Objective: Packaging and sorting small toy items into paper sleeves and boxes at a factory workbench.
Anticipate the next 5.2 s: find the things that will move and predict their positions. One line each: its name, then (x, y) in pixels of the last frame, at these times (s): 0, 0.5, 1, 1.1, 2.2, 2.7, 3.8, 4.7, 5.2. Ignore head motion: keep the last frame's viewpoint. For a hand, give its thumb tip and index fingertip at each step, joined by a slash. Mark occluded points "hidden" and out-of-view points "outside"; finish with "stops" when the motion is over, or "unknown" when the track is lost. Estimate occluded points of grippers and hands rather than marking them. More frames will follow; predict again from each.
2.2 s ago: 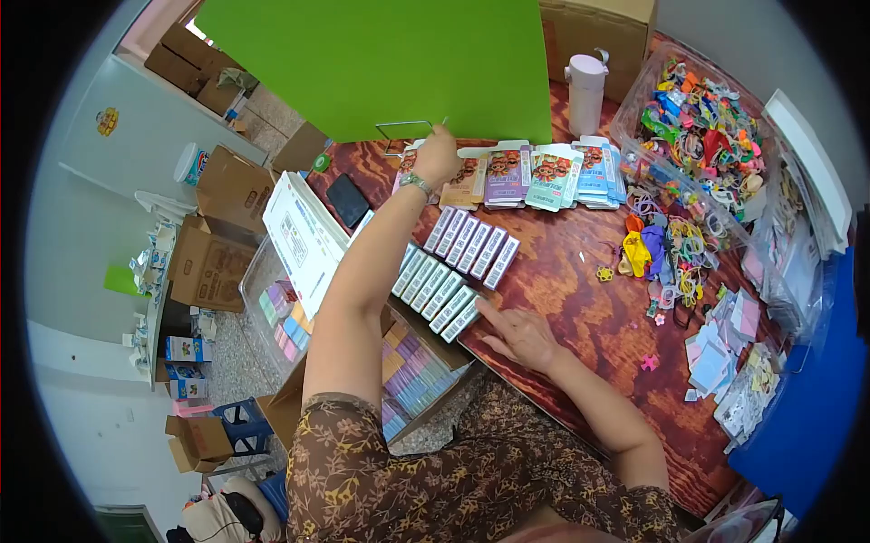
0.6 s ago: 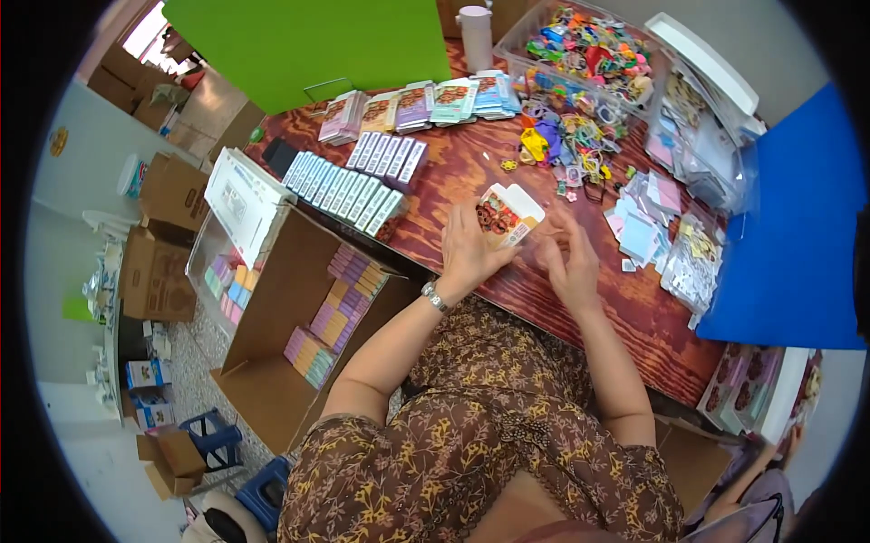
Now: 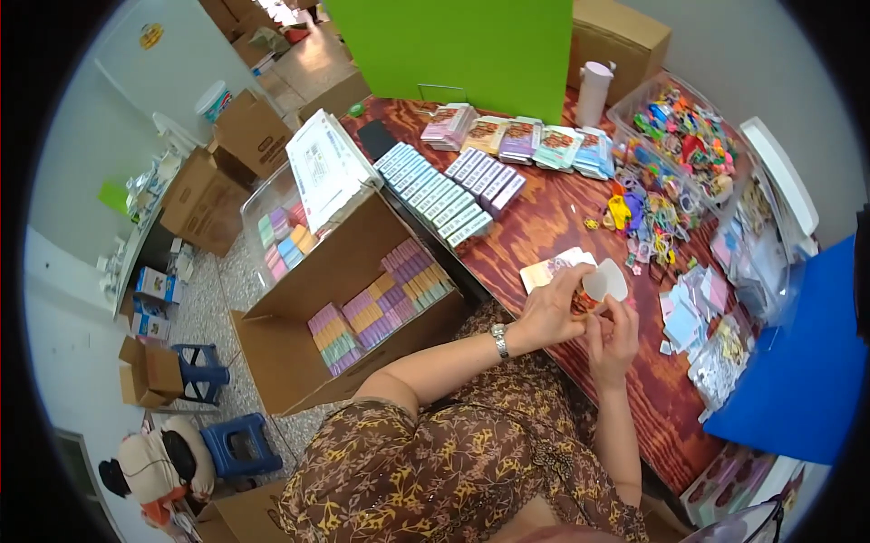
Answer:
yellow printed paper box: (595, 289) (610, 293) (644, 291) (641, 292) (600, 300) (646, 362) (673, 363) stops
yellow printed paper box: (548, 271) (548, 271) (548, 271) (548, 271) (548, 271) (572, 271) (584, 287) (591, 299) (582, 299)
left hand: (592, 312)/(589, 265) (592, 316)/(596, 280) (599, 314)/(611, 269) (597, 315)/(604, 262) (570, 325)/(580, 265) (568, 300)/(559, 243) (573, 311)/(581, 259) (578, 321)/(588, 286) (574, 319)/(585, 270)
right hand: (592, 317)/(608, 298) (613, 312)/(618, 295) (628, 299)/(620, 284) (618, 303)/(613, 288) (596, 322)/(604, 300) (668, 356)/(676, 336) (592, 306)/(601, 286) (616, 295)/(614, 283) (592, 303)/(592, 290)

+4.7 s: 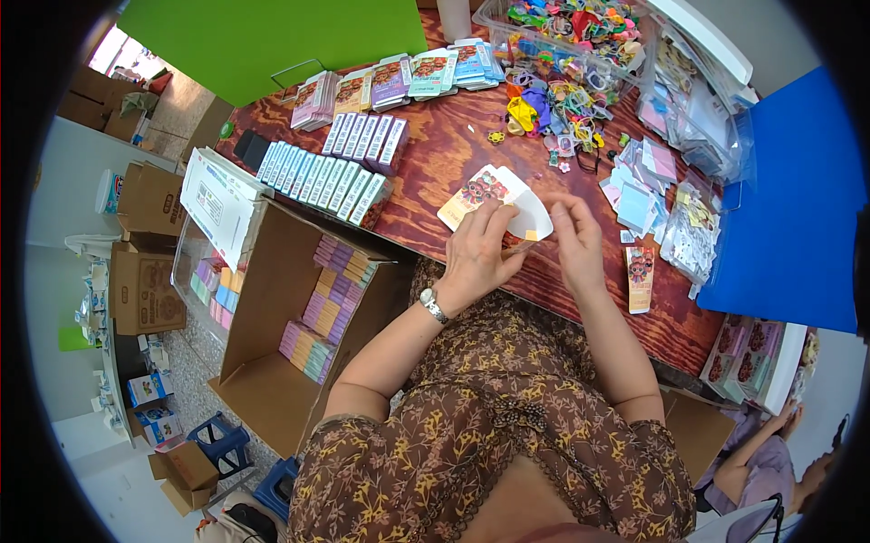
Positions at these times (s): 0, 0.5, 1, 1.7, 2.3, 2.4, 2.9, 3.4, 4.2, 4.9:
yellow printed paper box: (521, 225) (510, 230) (506, 235) (574, 246) (609, 257) stops
yellow printed paper box: (470, 197) (470, 197) (470, 197) (498, 194) (493, 194) (493, 194) (502, 210) (510, 212) (503, 217) (512, 222)
left hand: (520, 249)/(515, 210) (515, 248)/(504, 194) (510, 253)/(501, 196) (518, 226)/(483, 168) (504, 226)/(464, 166) (505, 222)/(465, 164) (515, 228)/(477, 171) (508, 231)/(493, 180) (515, 240)/(499, 194) (512, 242)/(511, 200)
right hand: (550, 208)/(544, 195) (527, 225)/(522, 211) (529, 234)/(522, 214) (602, 229)/(605, 206) (550, 226)/(555, 191) (540, 228)/(542, 195) (524, 218)/(523, 194) (520, 227)/(528, 213) (529, 234)/(536, 219) (541, 215)/(530, 208)

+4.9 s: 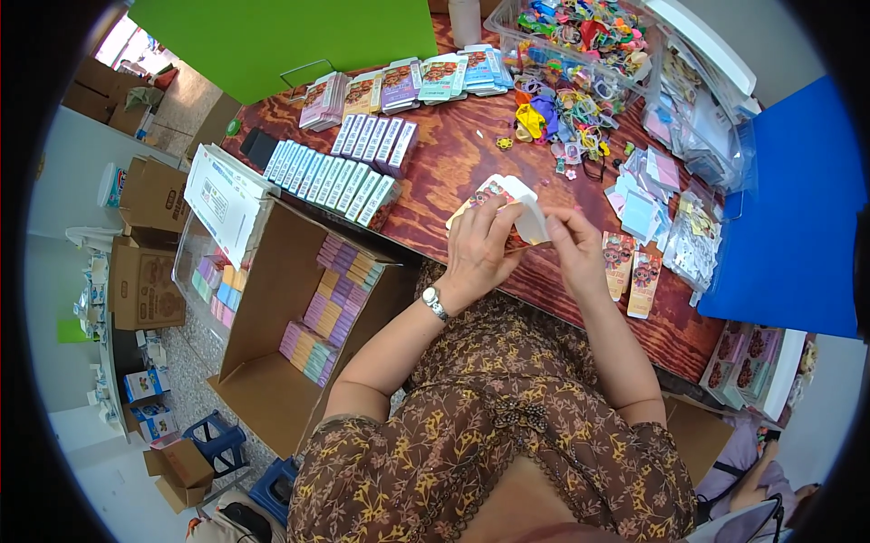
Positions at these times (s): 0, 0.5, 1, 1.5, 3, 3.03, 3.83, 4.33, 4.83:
yellow printed paper box: (521, 227) (517, 231) (513, 231) (519, 241) (601, 252) stops
yellow printed paper box: (476, 201) (476, 201) (476, 201) (476, 201) (515, 222) (515, 222) (521, 221) (532, 228) (522, 235)
left hand: (520, 247)/(521, 204) (511, 252)/(509, 194) (501, 255)/(502, 194) (505, 249)/(508, 202) (521, 250)/(499, 189) (521, 251)/(500, 190) (523, 244)/(514, 195) (521, 249)/(525, 209) (520, 253)/(512, 193)
right hand: (549, 220)/(538, 214) (534, 230)/(531, 215) (540, 241)/(537, 222) (539, 248)/(538, 227) (544, 211)/(544, 202) (545, 211)/(545, 202) (540, 235)/(545, 218) (556, 212)/(545, 207) (535, 226)/(534, 216)

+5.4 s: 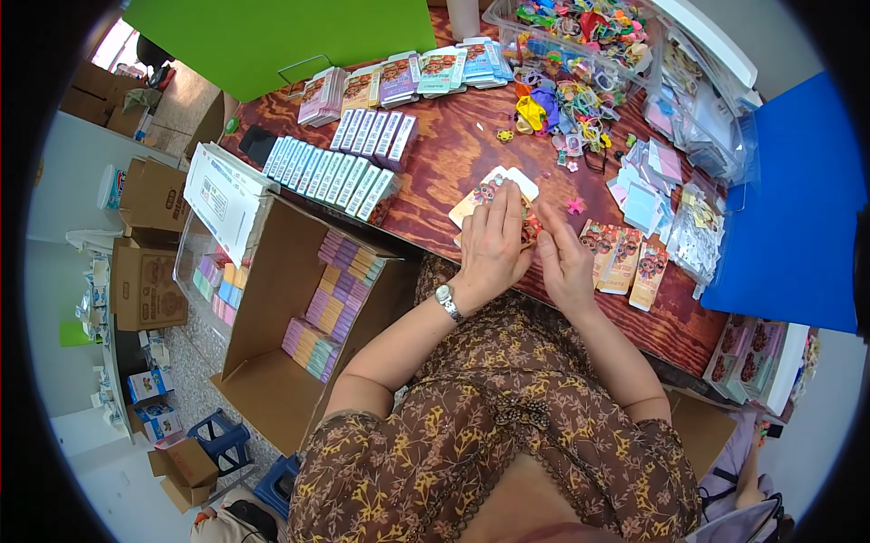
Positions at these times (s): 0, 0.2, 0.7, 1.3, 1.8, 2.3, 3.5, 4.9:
yellow printed paper box: (529, 228) (554, 257) (550, 273) stops
yellow printed paper box: (478, 195) (478, 195) (510, 195) (517, 213) (521, 223) (523, 221) (529, 233) (527, 256)
yellow printed paper box: hidden hidden hidden hidden (476, 199) (476, 199) (476, 199) (506, 206)
left hand: (524, 248)/(515, 184) (542, 244)/(514, 183) (513, 224)/(488, 172) (524, 241)/(496, 180) (529, 246)/(508, 181) (532, 248)/(514, 190) (526, 252)/(511, 189) (511, 227)/(488, 178)
right hand: (543, 233)/(543, 207) (584, 227)/(584, 203) (606, 217)/(611, 192) (547, 217)/(545, 201) (531, 242)/(537, 209) (536, 230)/(543, 217) (547, 233)/(547, 200) (532, 196)/(529, 185)

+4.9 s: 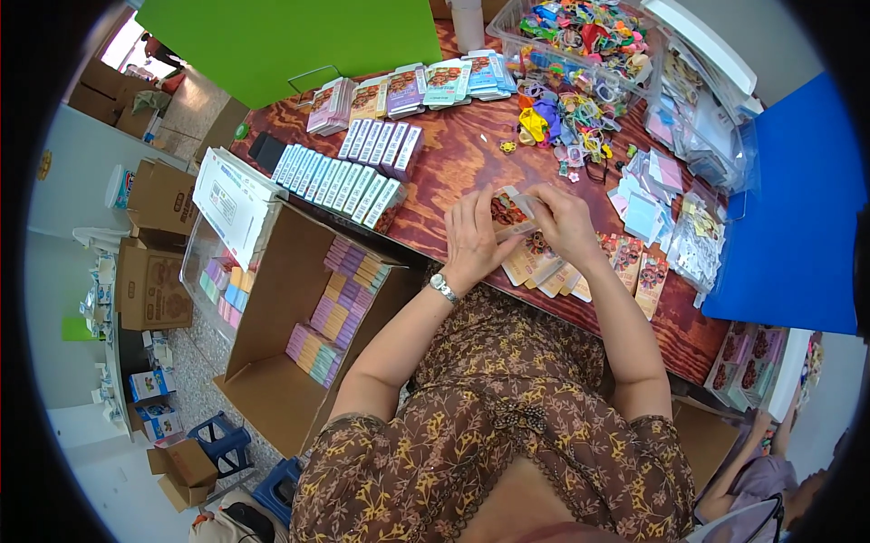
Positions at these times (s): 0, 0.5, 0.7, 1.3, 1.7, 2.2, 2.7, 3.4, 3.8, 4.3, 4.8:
yellow printed paper box: (508, 214) (516, 214) (518, 219) (520, 229) (519, 231) (522, 231) (512, 216) (517, 198) (522, 194) (518, 191) (505, 196)
light blue card: (642, 217) (642, 217) (642, 217) (642, 217) (642, 217) (642, 217) (642, 217) (643, 220) (566, 171) (522, 188) (507, 192)
left hand: (514, 236)/(491, 188) (523, 236)/(501, 187) (525, 238)/(509, 192) (524, 247)/(519, 202) (517, 254)/(509, 193) (522, 252)/(513, 191) (541, 256)/(499, 166) (527, 219)/(504, 187) (537, 218)/(508, 189) (526, 214)/(501, 181) (521, 217)/(494, 185)
right hand: (534, 205)/(531, 195) (541, 209)/(547, 191) (533, 227)/(535, 212) (533, 221)/(529, 208) (536, 228)/(532, 215) (535, 239)/(536, 213) (543, 209)/(536, 189) (646, 217)/(653, 198) (595, 182)/(595, 170) (543, 150)/(540, 132) (541, 111)/(540, 111)

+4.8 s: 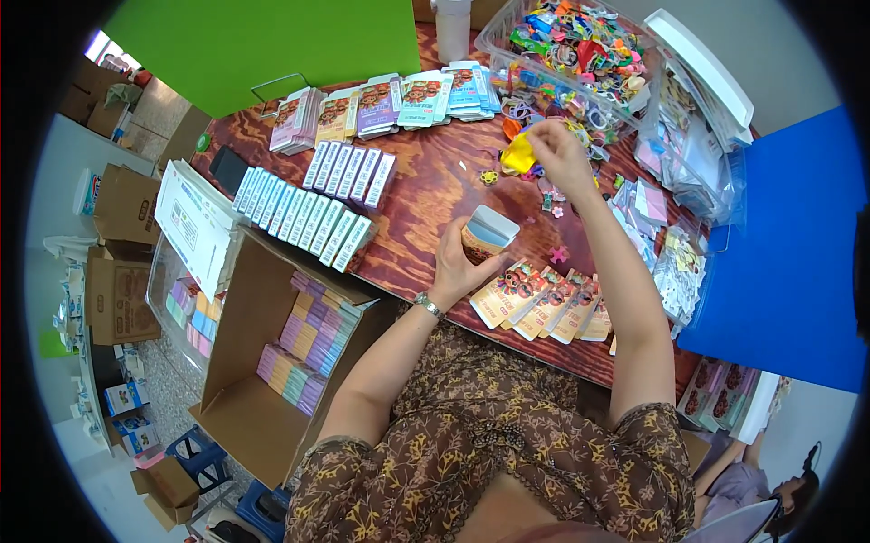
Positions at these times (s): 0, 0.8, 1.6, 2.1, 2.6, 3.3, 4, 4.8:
yellow printed paper box: (487, 236) (491, 234) (486, 236) (515, 233) (514, 241) (472, 223) stops
yellow balloon: (518, 153) (486, 172) (486, 228) (521, 230) (523, 246) (478, 224) (483, 224) (485, 228)
small clear trinket packet: hidden hidden hidden hidden hidden (674, 251) (663, 279) (667, 277)
left hand: (501, 254)/(473, 220) (509, 257)/(479, 218) (503, 252)/(477, 209) (520, 256)/(502, 211) (522, 263)/(515, 216) (482, 239)/(472, 208) (489, 241)/(474, 207) (492, 245)/(476, 206)
right hand: (529, 138)/(528, 138) (484, 176)/(488, 163) (501, 231)/(497, 223) (518, 246)/(514, 227) (577, 238)/(579, 221) (665, 253)/(665, 250) (660, 280)/(665, 271) (666, 272)/(668, 270)

